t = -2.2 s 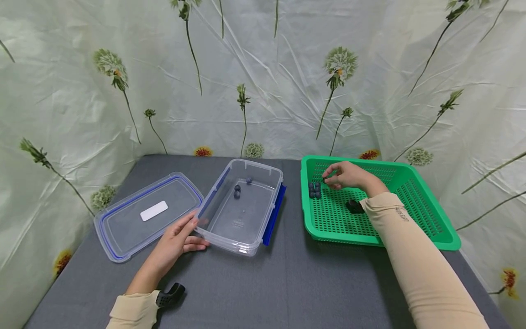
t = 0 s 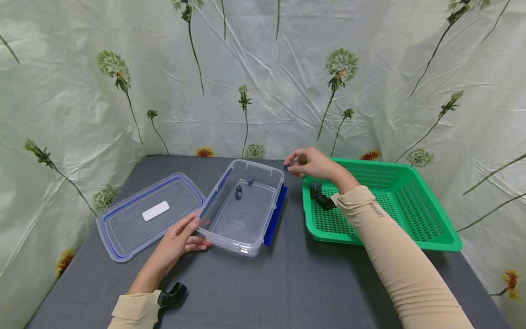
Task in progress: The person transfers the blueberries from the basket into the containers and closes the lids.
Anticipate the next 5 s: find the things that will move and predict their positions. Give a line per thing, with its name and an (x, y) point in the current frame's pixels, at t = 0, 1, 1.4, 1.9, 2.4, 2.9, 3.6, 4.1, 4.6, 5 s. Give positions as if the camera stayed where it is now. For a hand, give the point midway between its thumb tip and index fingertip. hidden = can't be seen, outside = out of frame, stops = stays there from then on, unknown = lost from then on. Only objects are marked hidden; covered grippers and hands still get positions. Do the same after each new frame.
blueberry: (287, 168) (264, 176) (257, 180) (267, 213) stops
right hand: (285, 168) (262, 175) (254, 180) (249, 181) (252, 180) (257, 178) (272, 174) (282, 169) (292, 167) (301, 166)

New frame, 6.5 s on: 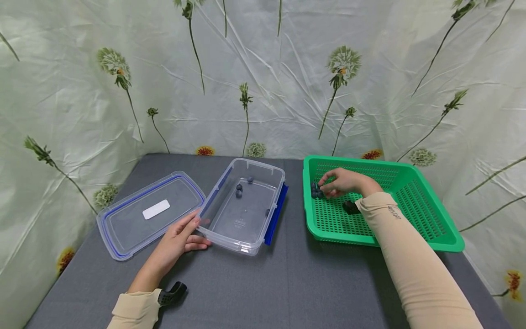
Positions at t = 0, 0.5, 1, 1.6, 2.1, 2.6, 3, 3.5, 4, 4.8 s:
blueberry: (320, 195) (319, 194) (319, 195) (318, 194) (320, 193) (320, 189) (317, 181) (312, 168) (297, 162) (269, 169)
right hand: (319, 189) (318, 194) (317, 195) (317, 195) (320, 194) (320, 189) (318, 183) (312, 168) (296, 161) (269, 168)

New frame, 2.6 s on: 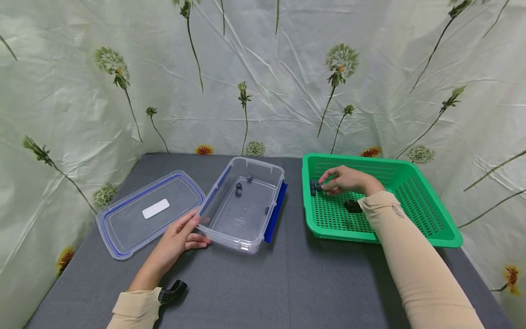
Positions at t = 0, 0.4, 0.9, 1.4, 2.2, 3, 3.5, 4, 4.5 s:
blueberry: (319, 187) (316, 179) (311, 166) (296, 160) (268, 167) (252, 175) (240, 197) stops
right hand: (319, 187) (317, 181) (310, 166) (295, 159) (268, 166) (252, 174) (251, 174) (259, 170) (270, 166)

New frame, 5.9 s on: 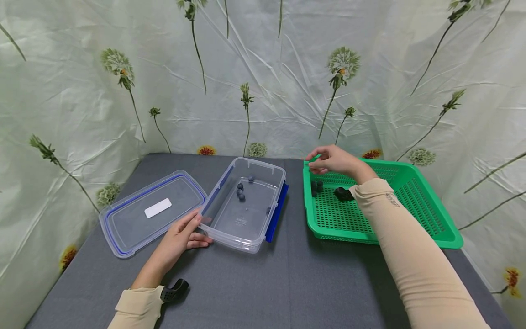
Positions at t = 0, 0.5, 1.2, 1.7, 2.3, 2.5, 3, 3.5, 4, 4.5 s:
blueberry: (320, 189) (320, 189) (320, 189) (319, 189) (319, 188) (319, 188) (319, 188) (323, 184) (318, 173) (315, 167)
right hand: (306, 164) (314, 171) (317, 183) (319, 186) (319, 188) (318, 189) (319, 189) (323, 184) (318, 174) (315, 167)

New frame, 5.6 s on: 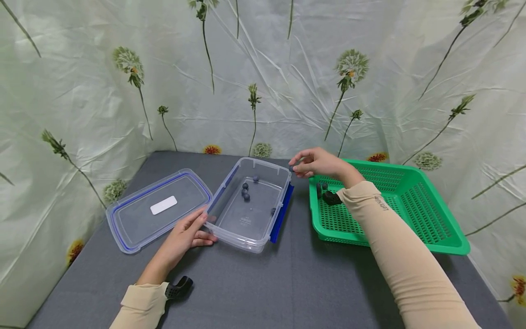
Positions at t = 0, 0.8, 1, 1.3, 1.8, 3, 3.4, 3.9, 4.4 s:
blueberry: (291, 168) (274, 173) (272, 173) (270, 174) (265, 176) (266, 191) stops
right hand: (291, 168) (273, 174) (270, 174) (268, 175) (263, 175) (272, 172) (280, 169) (294, 167) (305, 166)

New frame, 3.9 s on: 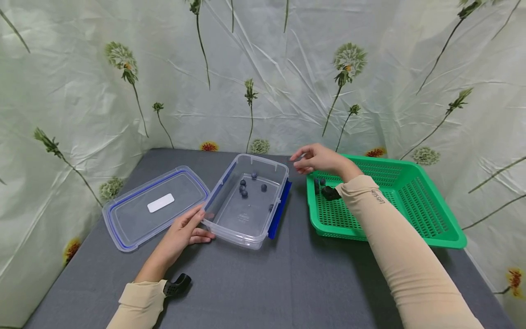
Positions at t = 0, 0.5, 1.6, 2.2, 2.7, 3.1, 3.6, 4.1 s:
right hand: (291, 164) (303, 163) (314, 168) (314, 177) (315, 185) (314, 190) stops

